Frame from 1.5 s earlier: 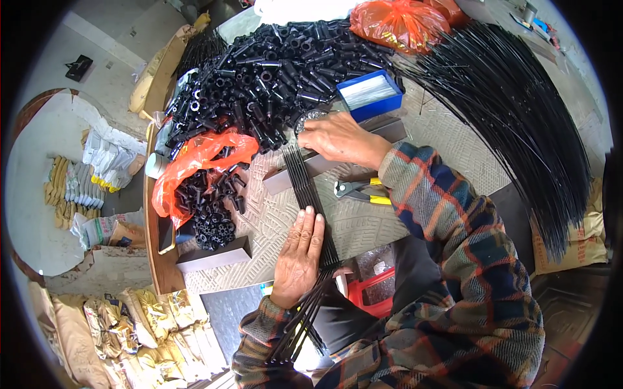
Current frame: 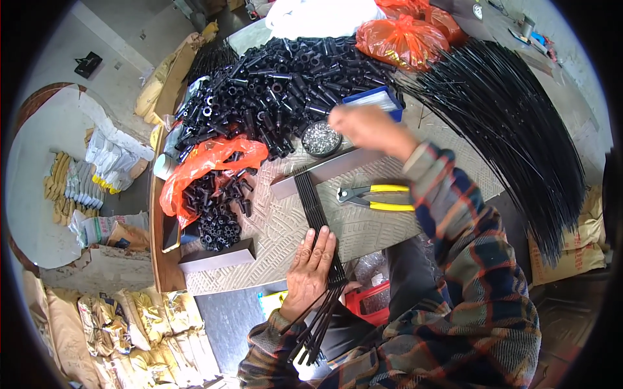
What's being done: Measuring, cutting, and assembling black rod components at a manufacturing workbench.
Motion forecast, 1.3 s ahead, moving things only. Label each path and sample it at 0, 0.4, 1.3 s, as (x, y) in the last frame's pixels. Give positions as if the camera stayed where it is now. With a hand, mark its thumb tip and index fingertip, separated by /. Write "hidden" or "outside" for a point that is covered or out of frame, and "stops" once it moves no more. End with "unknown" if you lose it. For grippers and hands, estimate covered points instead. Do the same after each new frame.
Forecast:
right hand: (336, 129)/(335, 128) (336, 157)/(333, 160) (323, 159)/(316, 160)

